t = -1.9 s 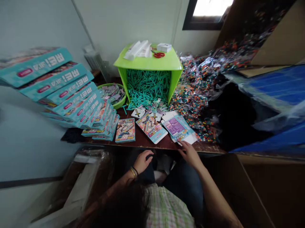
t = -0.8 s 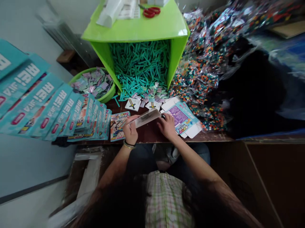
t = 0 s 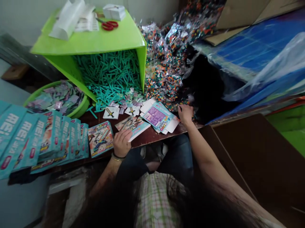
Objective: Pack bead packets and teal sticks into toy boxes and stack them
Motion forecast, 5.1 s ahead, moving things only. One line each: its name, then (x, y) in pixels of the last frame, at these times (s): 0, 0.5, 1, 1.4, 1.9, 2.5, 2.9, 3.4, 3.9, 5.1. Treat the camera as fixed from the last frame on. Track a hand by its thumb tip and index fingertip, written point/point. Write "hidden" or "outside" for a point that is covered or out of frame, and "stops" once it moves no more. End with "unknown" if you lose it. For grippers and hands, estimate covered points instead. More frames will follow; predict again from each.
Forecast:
teal printed toy box: (132, 127) (132, 133) (132, 133) (132, 133) (132, 133) (132, 133) (135, 131) (130, 132) (138, 131) (131, 131)
clear packet of colorful beads: (183, 108) (142, 127) (135, 127) (121, 133) (126, 133) (149, 143) (168, 137) (150, 141) hidden hidden
black plastic pegboard: hidden hidden (138, 127) (122, 132) (126, 130) (149, 138) (171, 137) (152, 136) hidden hidden
teal T-shaped stick: hidden hidden hidden hidden (123, 123) (146, 135) (169, 135) (148, 137) hidden hidden
left hand: (128, 138)/(133, 134) (139, 120)/(143, 122) (134, 121)/(136, 121) (120, 130)/(119, 129) (120, 125)/(121, 124) (149, 141)/(145, 132) (145, 140)/(147, 131) (135, 140)/(137, 130) (148, 138)/(150, 130) (123, 126)/(120, 124)
right hand: (178, 107)/(176, 108) (165, 109)/(161, 107) (142, 138)/(134, 133) (124, 97)/(123, 91) (133, 131)/(126, 127) (152, 142)/(150, 136) (174, 141)/(173, 135) (156, 141)/(152, 134) (154, 129)/(155, 119) (135, 129)/(135, 125)

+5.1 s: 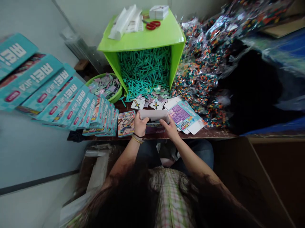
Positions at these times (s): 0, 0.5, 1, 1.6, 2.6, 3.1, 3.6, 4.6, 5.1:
teal printed toy box: (154, 121) (154, 123) (153, 123) (153, 122) (153, 123) (152, 126) (151, 126) (124, 125) (125, 124)
left hand: (149, 115)/(146, 113) (150, 120)/(150, 112) (148, 120)/(148, 119) (143, 122)/(147, 113) (146, 122)/(149, 116) (143, 121)/(150, 119) (149, 128)/(151, 122) (131, 134)/(129, 128) (162, 138)/(163, 134)
right hand: (160, 119)/(159, 117) (161, 118)/(156, 116) (159, 114)/(157, 107) (144, 130)/(144, 125) (154, 119)/(150, 118) (156, 122)/(152, 122) (158, 129)/(152, 125) (133, 126)/(134, 117) (175, 120)/(179, 115)

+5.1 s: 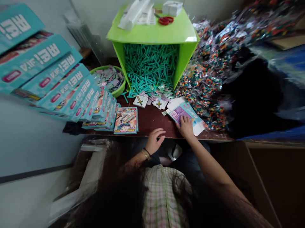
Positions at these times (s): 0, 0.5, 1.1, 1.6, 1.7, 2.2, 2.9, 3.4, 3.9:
teal printed toy box: (184, 115) (171, 134) (161, 149) (158, 153) (158, 151) (159, 151) (158, 154) (165, 114) (166, 124)
left hand: (165, 136)/(165, 133) (164, 125)/(164, 124) (148, 133)/(151, 136) (149, 136)/(151, 128) (150, 136)/(152, 128) (149, 137)/(152, 130) (156, 144)/(156, 145) (150, 118)/(146, 107) (171, 140)/(167, 126)
right hand: (177, 120)/(180, 116) (172, 128)/(179, 120) (168, 135)/(165, 142) (160, 135)/(155, 135) (159, 136)/(154, 136) (160, 138)/(155, 137) (160, 146)/(156, 144) (167, 132)/(165, 121) (173, 125)/(176, 117)

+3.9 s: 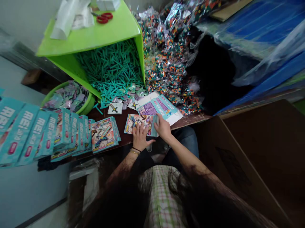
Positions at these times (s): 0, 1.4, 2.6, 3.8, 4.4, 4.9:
teal printed toy box: (142, 125) (125, 126) (130, 130) (134, 127) (132, 124) (132, 124)
left hand: (155, 137)/(148, 124) (110, 124)/(114, 126) (115, 128)/(118, 128) (124, 125)/(127, 124) (143, 118)/(148, 117) (139, 115)/(143, 118)
right hand: (152, 122)/(153, 113) (137, 117)/(131, 110) (137, 109)/(136, 109) (194, 95)/(199, 90) (152, 131)/(148, 131) (209, 109)/(218, 99)

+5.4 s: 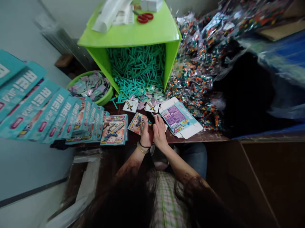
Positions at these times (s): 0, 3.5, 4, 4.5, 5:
clear packet of colorful beads: (150, 129) hidden hidden (168, 158) (176, 139)
black plastic pegboard: (151, 121) hidden hidden (171, 151) (177, 137)
teal T-shaped stick: hidden hidden hidden (174, 147) (177, 138)

